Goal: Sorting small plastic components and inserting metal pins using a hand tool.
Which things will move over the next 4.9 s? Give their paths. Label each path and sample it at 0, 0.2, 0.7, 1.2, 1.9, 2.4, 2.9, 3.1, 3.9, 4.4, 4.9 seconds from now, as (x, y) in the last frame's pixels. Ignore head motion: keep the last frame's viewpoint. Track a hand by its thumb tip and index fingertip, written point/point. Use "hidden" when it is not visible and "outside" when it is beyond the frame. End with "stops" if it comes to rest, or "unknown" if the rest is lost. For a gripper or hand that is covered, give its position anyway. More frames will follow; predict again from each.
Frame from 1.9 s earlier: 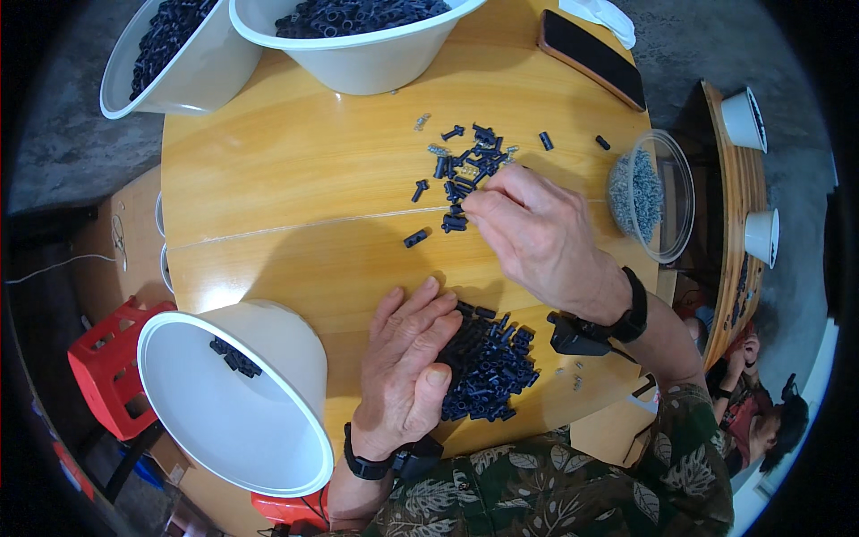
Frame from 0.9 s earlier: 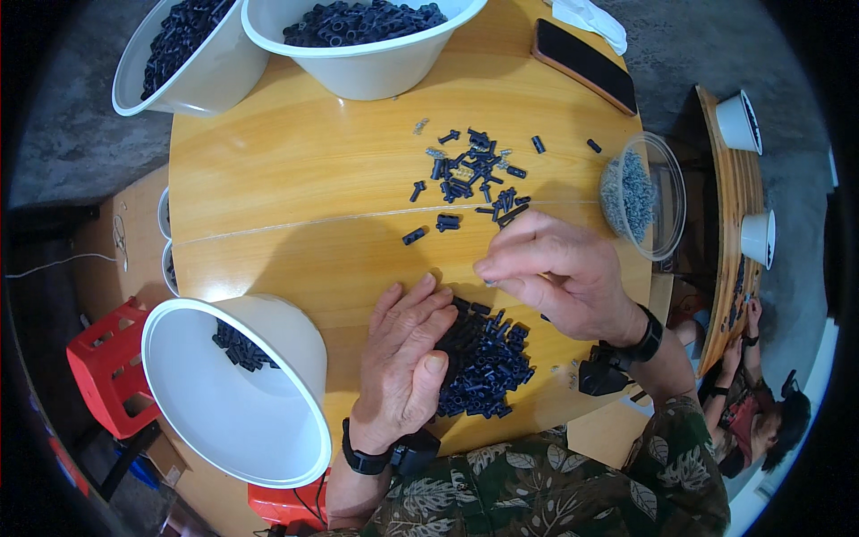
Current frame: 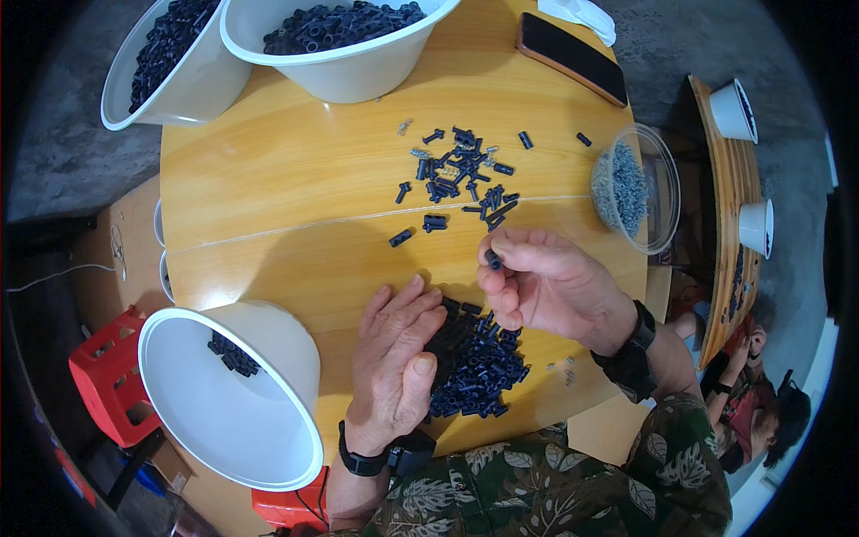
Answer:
dark plastic cord lock: (493, 259) (475, 313) hidden hidden hidden hidden hidden hidden hidden hidden hidden
dark plastic cord lock: (435, 226) (435, 226) (435, 226) (442, 229) (475, 251) (501, 269) hidden hidden hidden hidden hidden
dark plastic cord lock: (401, 238) (401, 238) (401, 238) (401, 238) (401, 238) (401, 238) (401, 238) (401, 238) (464, 306) (492, 287) (491, 288)
right hand: (508, 240)/(489, 255) (485, 294)/(472, 299) (460, 252)/(463, 242) (459, 240)/(461, 225) (495, 299)/(477, 285) (518, 250)/(495, 262) (456, 378)/(457, 367) (444, 268)/(434, 256) (474, 309)/(459, 289) (514, 271)/(485, 273) (510, 266)/(484, 276)

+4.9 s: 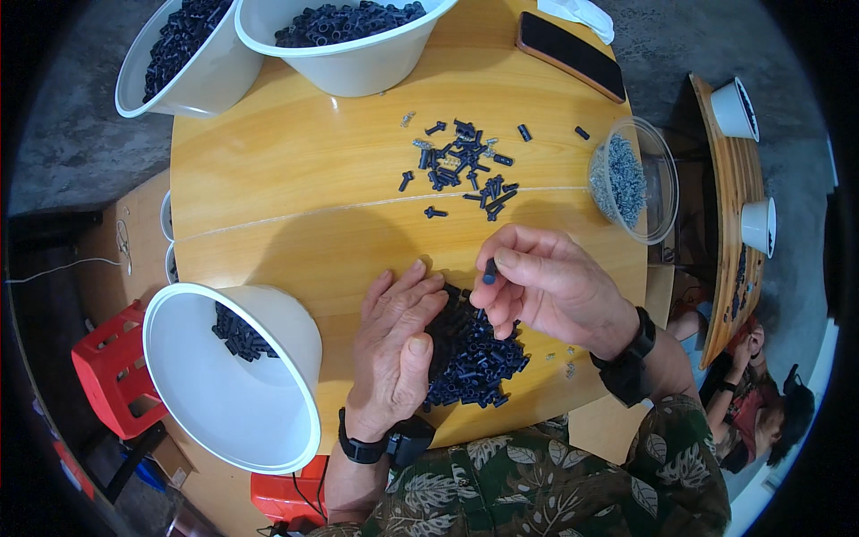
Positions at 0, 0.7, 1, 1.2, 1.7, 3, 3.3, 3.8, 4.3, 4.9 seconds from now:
dark plastic cord lock: (490, 271) (444, 308) (443, 314) (440, 316) (420, 292) (500, 471) (498, 469) (499, 471) (496, 460) (499, 455)
yellow-handled cutting pliers: (594, 300) (594, 300) (594, 300) (594, 300) (613, 313) (549, 469) (537, 476) (535, 475) (517, 467) (514, 453)
left hand: (432, 331)/(443, 295) (442, 315)/(440, 300) (436, 315)/(441, 303) (445, 321)/(446, 295) (414, 301)/(427, 277) (501, 472)/(503, 461) (500, 469)/(498, 463) (501, 469)/(497, 463) (497, 460)/(491, 456) (497, 455)/(496, 454)
right hand: (509, 251)/(483, 261) (462, 309)/(457, 303) (460, 315)/(454, 305) (458, 314)/(451, 306) (597, 324)/(595, 317) (526, 479)/(536, 450) (521, 480)/(521, 463) (520, 483)/(516, 462) (518, 474)/(510, 453) (520, 460)/(512, 460)

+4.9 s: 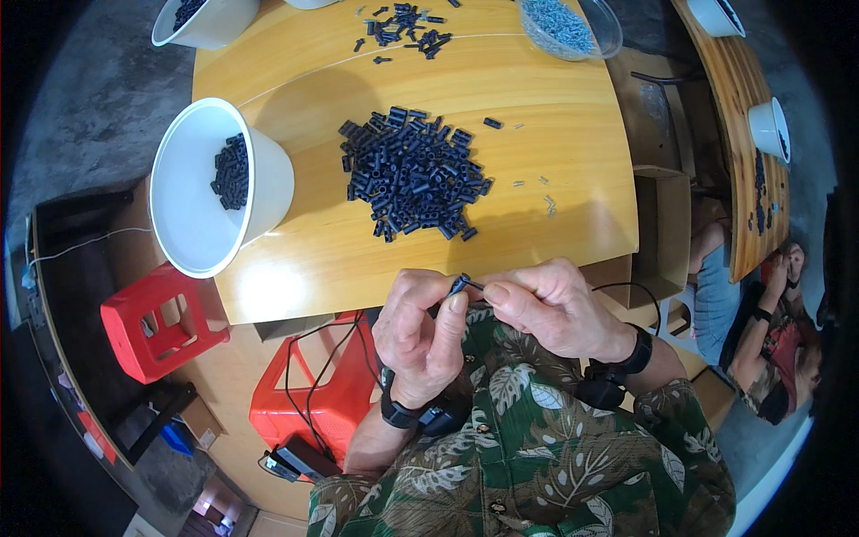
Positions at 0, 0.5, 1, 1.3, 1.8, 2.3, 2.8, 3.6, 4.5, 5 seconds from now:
dark plastic cord lock: (459, 283) (469, 285) (481, 296) (480, 298) (483, 305) (481, 308) (479, 310) (465, 304) (475, 313) (470, 319)
yellow-handled cutting pliers: (479, 286) (534, 270) (516, 282) (515, 281) (516, 288) (510, 293) (519, 286) (486, 306) (492, 314) (486, 319)
left hand: (461, 290)/(456, 285) (463, 296)/(468, 286) (473, 307)/(479, 300) (488, 305)/(477, 296) (485, 313)/(475, 306) (484, 318)/(478, 310) (473, 320)/(474, 316) (470, 316)/(462, 304) (479, 322)/(474, 311) (476, 326)/(472, 317)
right hand: (488, 297)/(488, 313) (487, 294)/(486, 251) (488, 298)/(500, 277) (494, 301)/(508, 281) (498, 302)/(506, 281) (490, 313)/(499, 298) (494, 311)/(500, 300) (486, 322)/(495, 320) (487, 332)/(497, 329) (487, 335)/(485, 336)

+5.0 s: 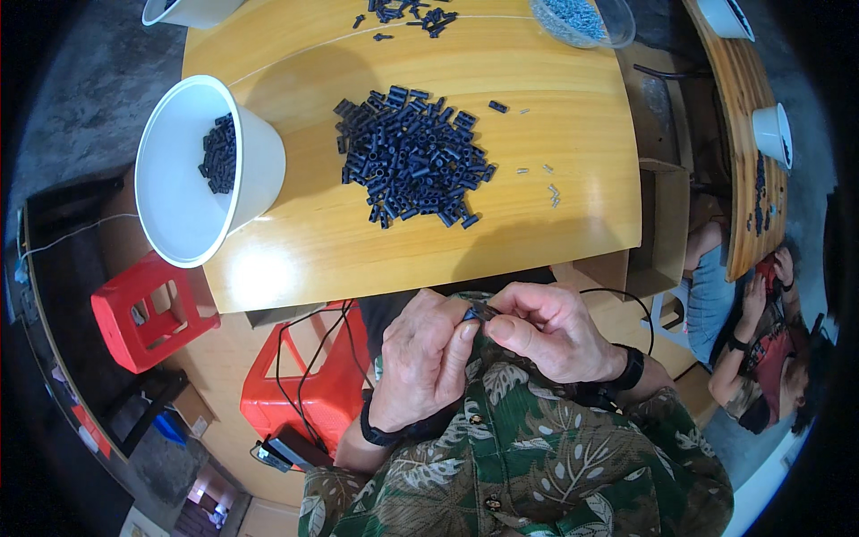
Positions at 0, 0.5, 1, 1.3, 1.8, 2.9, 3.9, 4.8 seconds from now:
dark plastic cord lock: (471, 313) (470, 311) (469, 312) (468, 315) (468, 308) (462, 316) (466, 293) (467, 305)
yellow-handled cutting pliers: (489, 313) (487, 309) (484, 309) (485, 314) (484, 306) (497, 310) (482, 296) (509, 266)
left hand: (477, 320)/(473, 310) (478, 322)/(474, 313) (476, 321)/(461, 307) (469, 328)/(477, 326) (456, 313)/(487, 336) (450, 324)/(456, 359) (468, 303)/(469, 300) (466, 312)/(457, 294)
right hand: (488, 330)/(485, 330) (491, 323)/(488, 330) (490, 321)/(483, 332) (497, 323)/(488, 341) (493, 311)/(492, 336) (486, 331)/(490, 328) (491, 296)/(494, 333) (493, 279)/(491, 293)

